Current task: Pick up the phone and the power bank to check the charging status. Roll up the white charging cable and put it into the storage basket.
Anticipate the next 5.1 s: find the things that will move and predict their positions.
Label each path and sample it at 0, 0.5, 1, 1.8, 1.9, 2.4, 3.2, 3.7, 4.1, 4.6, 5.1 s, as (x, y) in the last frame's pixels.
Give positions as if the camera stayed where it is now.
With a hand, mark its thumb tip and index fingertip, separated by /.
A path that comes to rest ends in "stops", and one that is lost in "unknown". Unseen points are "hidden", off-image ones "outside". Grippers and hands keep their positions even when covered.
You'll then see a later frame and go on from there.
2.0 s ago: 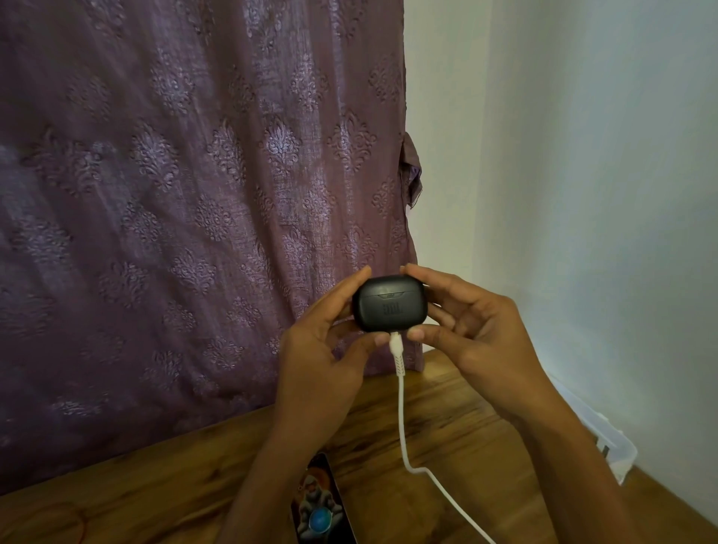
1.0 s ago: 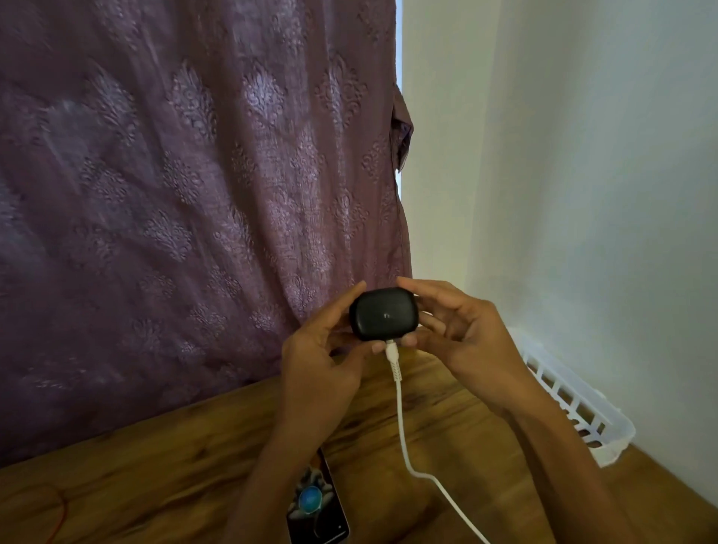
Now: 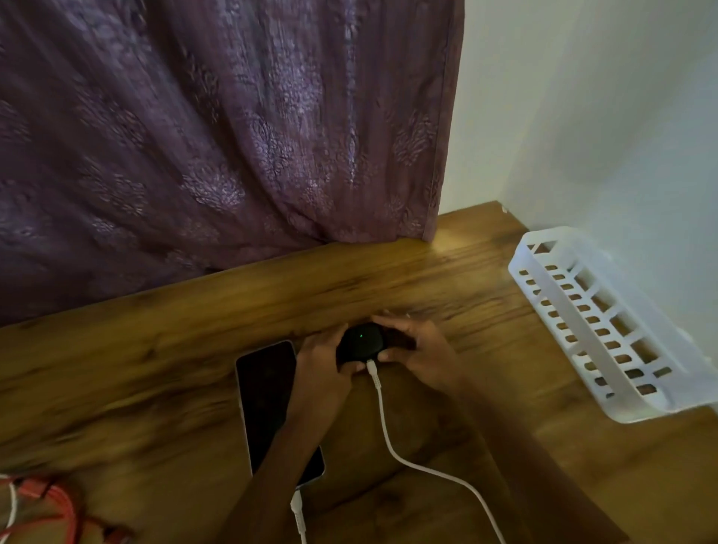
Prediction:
white plastic storage basket: (606, 325) (606, 325) (606, 325) (562, 316) (563, 317) (554, 308) outside outside outside outside outside
left hand: (364, 360)/(350, 317) (361, 359)/(342, 314) (496, 344)/(471, 295) (630, 360)/(593, 314) (628, 360)/(590, 314) (606, 372)/(574, 309) outside outside outside outside outside
right hand: (378, 357)/(368, 312) (378, 353)/(372, 309) (531, 326)/(557, 287) (689, 346)/(668, 339) (689, 347)/(668, 339) (681, 356)/(661, 341) outside outside outside outside outside

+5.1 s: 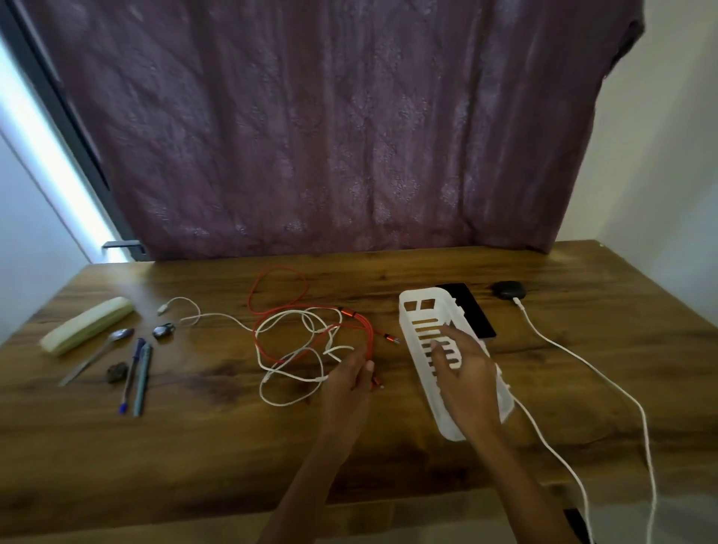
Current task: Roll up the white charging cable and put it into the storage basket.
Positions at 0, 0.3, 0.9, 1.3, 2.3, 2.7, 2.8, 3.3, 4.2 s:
white USB charging cable: (294, 354) (294, 354) (275, 360) (284, 353) (282, 201) (278, 190) (277, 185) (282, 157) (253, 169)
left hand: (369, 363)/(371, 346) (273, 342)/(280, 326) (257, 356)/(269, 345) (282, 350)/(292, 356) (265, 128)/(273, 129) (273, 147)/(285, 157) (276, 155)/(295, 163) (264, 131)/(293, 146) (254, 131)/(261, 113)
right hand: (438, 341)/(442, 323) (321, 336)/(320, 315) (295, 364)/(285, 357) (305, 351)/(294, 345) (306, 232)/(290, 249) (283, 190)/(292, 191) (277, 170)/(282, 167) (287, 114)/(290, 109) (285, 210)/(287, 214)

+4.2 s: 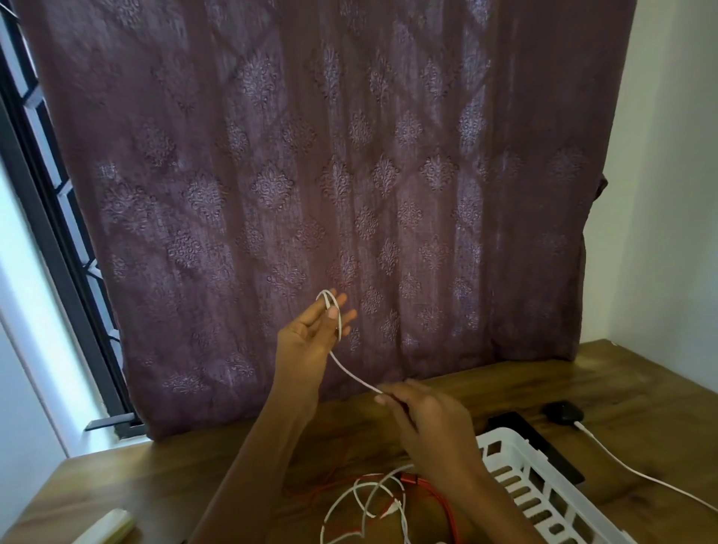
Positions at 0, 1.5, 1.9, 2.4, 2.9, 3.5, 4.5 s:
white USB charging cable: (339, 350) (391, 346) (406, 373) (361, 337) (334, 325) (406, 362) (347, 344)
left hand: (336, 311)/(335, 290) (373, 334)/(393, 320) (393, 357)/(423, 362) (348, 325)/(366, 311) (341, 325)/(332, 299) (394, 345)/(420, 341) (342, 332)/(358, 317)
right hand: (378, 391)/(372, 390) (404, 311)/(383, 318) (396, 317)/(383, 323) (391, 362)/(376, 368) (376, 408)/(380, 433) (399, 309)/(399, 313) (384, 416)/(373, 398)

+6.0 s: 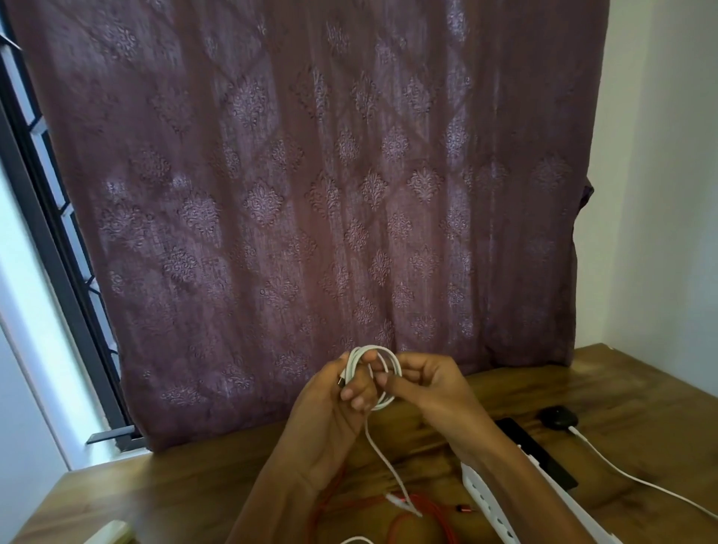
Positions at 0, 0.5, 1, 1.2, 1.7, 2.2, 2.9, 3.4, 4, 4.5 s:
white USB charging cable: (372, 377) (372, 381) (359, 382) (359, 380) (377, 391) (378, 389) (378, 391) (389, 410) (397, 403) (393, 404)
left hand: (348, 352)/(378, 363) (348, 344)/(375, 363) (334, 348)/(348, 382) (331, 349)/(345, 385) (353, 354)/(359, 400) (352, 353)/(360, 400) (348, 361)/(373, 380) (382, 365)/(397, 357) (381, 374)/(396, 369) (378, 375)/(389, 365)
right hand: (377, 375)/(365, 365) (383, 375)/(384, 351) (375, 376)/(389, 370) (368, 385)/(368, 385) (385, 359)/(395, 374) (401, 348)/(411, 364) (403, 368)/(388, 386) (399, 373)/(391, 387) (407, 381)/(399, 368) (401, 401)/(394, 384)

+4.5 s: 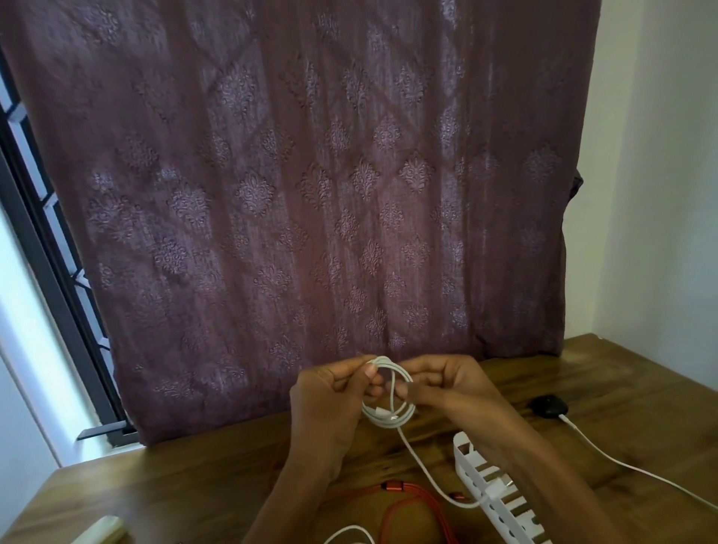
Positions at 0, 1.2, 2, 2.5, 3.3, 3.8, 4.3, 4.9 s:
white USB charging cable: (386, 394) (373, 378) (380, 388) (391, 409) (380, 403) (386, 407) (368, 404) (362, 401)
left hand: (371, 366)/(382, 355) (363, 354)/(370, 335) (371, 385)/(371, 364) (379, 379)/(390, 364) (364, 378)/(376, 349) (370, 381)/(391, 380) (346, 380)/(367, 381) (346, 381)/(367, 388)
right hand: (394, 391)/(387, 374) (385, 379)/(379, 390) (415, 365)/(391, 378) (407, 371)/(393, 377) (389, 387)/(380, 370) (393, 372)/(382, 362) (387, 388)/(377, 384) (367, 390)/(366, 406)

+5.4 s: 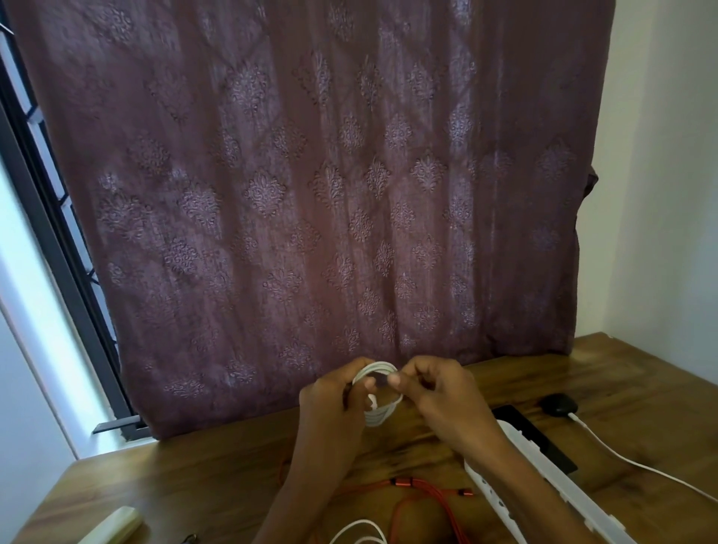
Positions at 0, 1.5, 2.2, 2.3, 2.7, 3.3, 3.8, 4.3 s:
white USB charging cable: (378, 393) (385, 411) (378, 409) (374, 410) (378, 412) (372, 399) (372, 392) (368, 386)
left hand: (370, 376)/(394, 369) (385, 375)/(396, 372) (362, 382)/(370, 362) (357, 384)/(367, 363) (365, 385)/(369, 359) (362, 378)/(373, 363) (363, 366)/(376, 357) (357, 358)/(363, 346)
right hand: (387, 369)/(396, 393) (397, 343)/(392, 369) (395, 387)/(375, 392) (404, 364)/(370, 387) (388, 393)/(374, 384) (394, 383)/(381, 379) (390, 375)/(378, 384) (378, 375)/(365, 377)

